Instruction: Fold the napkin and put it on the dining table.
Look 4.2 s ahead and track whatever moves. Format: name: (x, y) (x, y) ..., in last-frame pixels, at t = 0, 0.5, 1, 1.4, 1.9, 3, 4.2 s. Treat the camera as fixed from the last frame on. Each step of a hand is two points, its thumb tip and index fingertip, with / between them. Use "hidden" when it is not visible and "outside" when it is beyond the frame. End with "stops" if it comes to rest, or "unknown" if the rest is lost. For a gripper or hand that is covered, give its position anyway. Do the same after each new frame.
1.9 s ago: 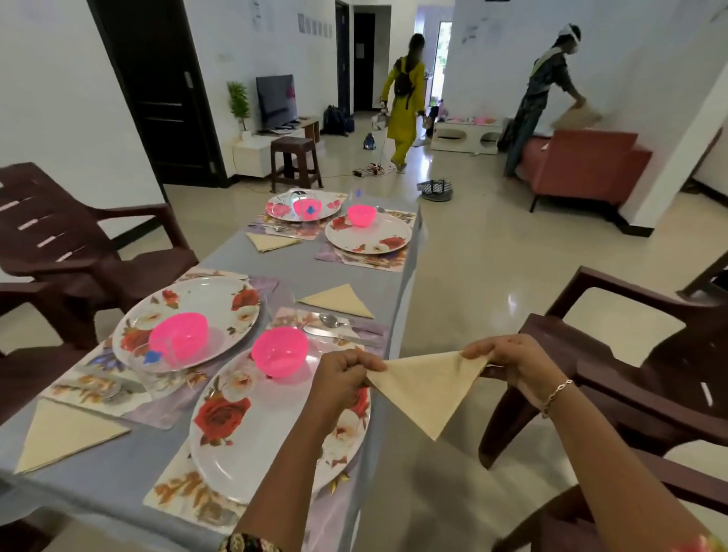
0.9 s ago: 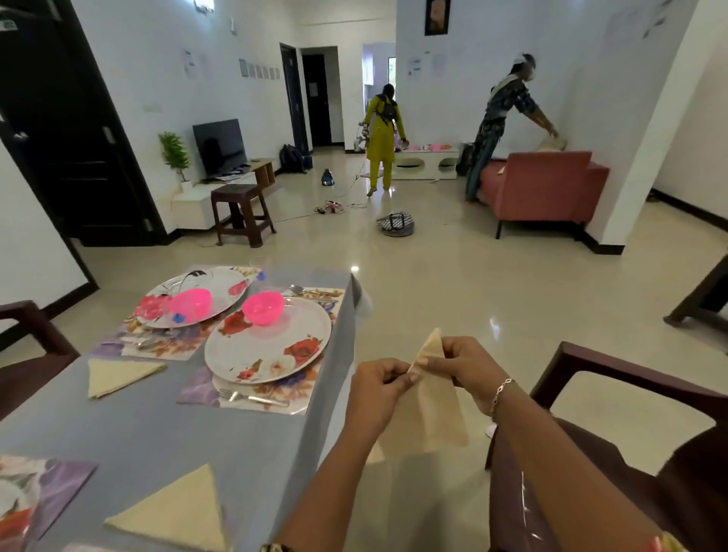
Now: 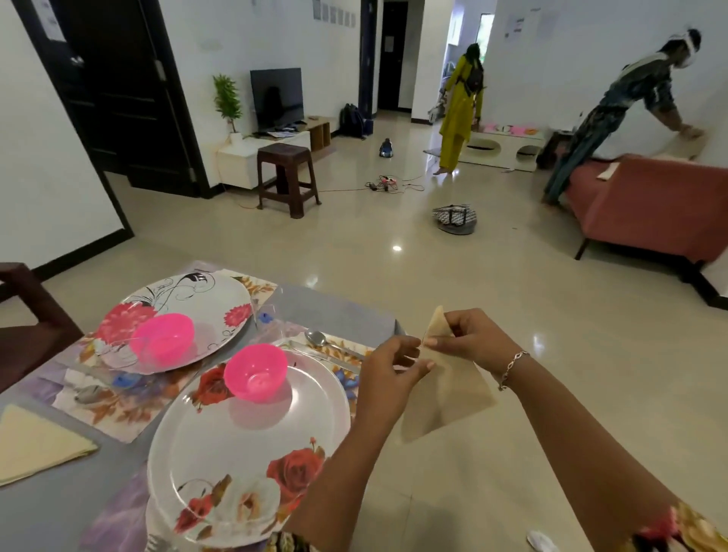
cream cloth napkin: (446, 385) (436, 299) (355, 300) (340, 315) stops
left hand: (431, 361)/(423, 345) (410, 289)/(415, 286) (334, 305)/(336, 299) (318, 317)/(315, 313) (346, 333)/(317, 315) (365, 470)/(318, 532) (397, 366)/(373, 354)
right hand: (423, 342)/(434, 348) (461, 272)/(429, 290) (371, 295)/(373, 288) (356, 309)/(358, 300) (365, 329)/(341, 306) (413, 413)/(367, 399) (407, 323)/(395, 321)

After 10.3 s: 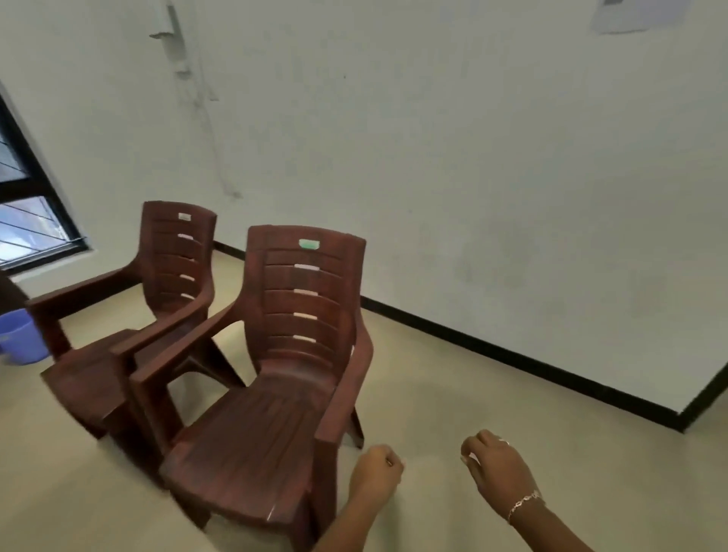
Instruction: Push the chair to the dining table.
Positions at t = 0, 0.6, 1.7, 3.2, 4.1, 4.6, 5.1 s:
brown plastic armchair: (279, 381) (279, 381) (279, 381) (286, 385) (281, 395) (263, 424) (237, 454)
left hand: (398, 462)/(398, 473) (444, 290)/(448, 297) (346, 206)/(346, 213) (335, 240)/(330, 247) (347, 253)/(343, 258) (355, 274)/(347, 283) (335, 302)/(330, 309)
right hand: (469, 488)/(470, 472) (478, 308)/(479, 303) (359, 217)/(360, 213) (308, 226)/(311, 236) (287, 240)/(289, 250) (293, 265)/(294, 263) (280, 279)/(281, 276)

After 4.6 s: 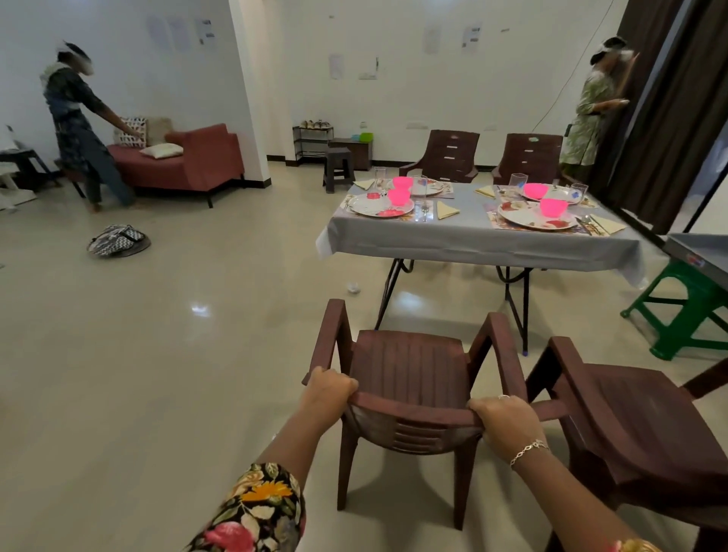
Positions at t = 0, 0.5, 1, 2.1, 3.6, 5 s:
brown plastic armchair: (415, 401) (411, 370) (417, 346) (424, 313) (426, 304) (426, 307)
left hand: (336, 384)/(348, 386) (341, 336)/(347, 340) (356, 305)/(362, 310) (377, 269)/(382, 273) (386, 264)/(386, 264) outside
right hand: (491, 449)/(480, 435) (469, 400)/(455, 381) (465, 352)/(454, 334) (470, 302)/(463, 292) (473, 289)/(464, 279) outside

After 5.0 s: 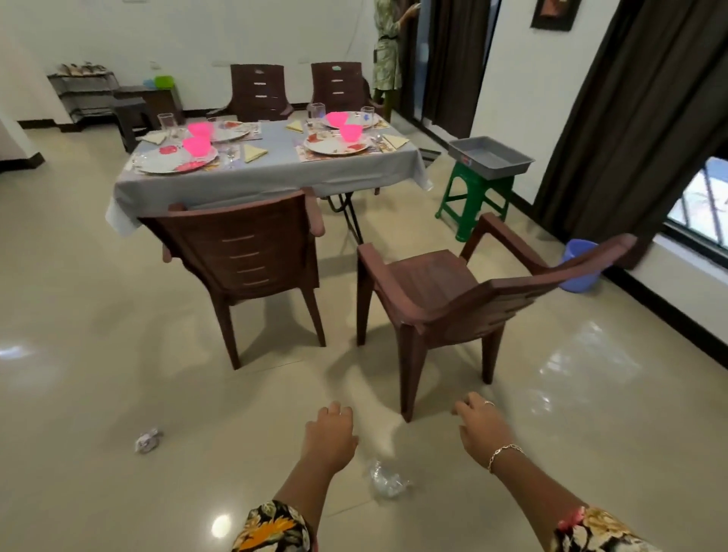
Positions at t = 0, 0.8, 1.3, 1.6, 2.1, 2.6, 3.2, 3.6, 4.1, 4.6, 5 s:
brown plastic armchair: (466, 298) (552, 276) (536, 278) (530, 273) (482, 240) (456, 216) (440, 197) (436, 193) (436, 189) (424, 182) (425, 183)
left hand: (358, 430)/(346, 407) (568, 340)/(577, 306) (531, 284)/(529, 276) (519, 274)/(516, 275) (465, 243)/(463, 246) (438, 214)/(435, 218) (411, 197)/(411, 201) (399, 212)/(405, 206) (404, 212)/(410, 201) (391, 202)/(398, 194) (398, 192)/(399, 188)
right hand: (470, 452)/(461, 431) (659, 350)/(642, 327) (615, 269)/(597, 242) (588, 254)/(573, 256) (534, 236)/(524, 239) (508, 225)/(500, 218) (477, 204)/(474, 197) (466, 199)/(464, 192) (466, 194)/(466, 187) (456, 172)/(452, 181) (462, 184)/(454, 181)

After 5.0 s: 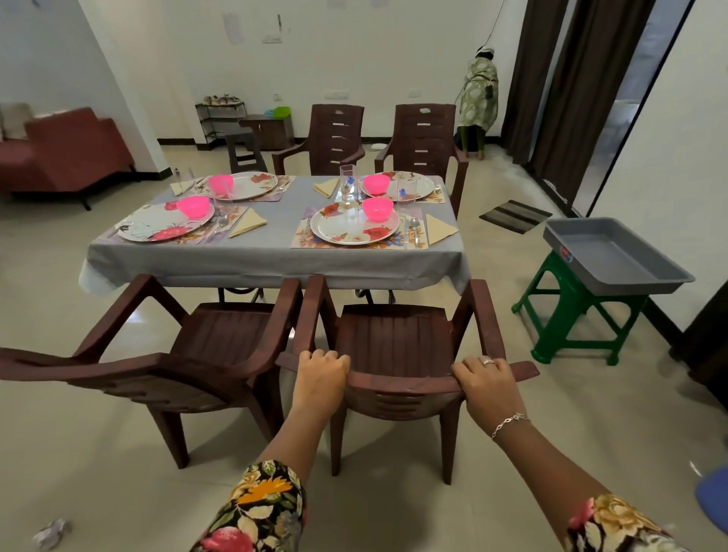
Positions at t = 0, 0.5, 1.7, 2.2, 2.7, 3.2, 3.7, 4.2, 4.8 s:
brown plastic armchair: (398, 373) (366, 365) (366, 365) hidden hidden hidden hidden hidden hidden
left hand: (337, 383)/(340, 377) (585, 428)/(544, 389) (536, 245)/(518, 238) (510, 191)/(501, 191) (489, 165)/(483, 165) (487, 136)/(483, 137) (492, 119)/(487, 120) (460, 104)/(456, 106) (424, 104)/(421, 107)
right hand: (478, 390)/(461, 380) (625, 450)/(603, 386) (572, 236)/(556, 225) (540, 188)/(530, 184) (510, 167)/(504, 165) (506, 143)/(501, 141) (506, 121)/(500, 120) (477, 116)/(470, 113) (431, 112)/(426, 112)

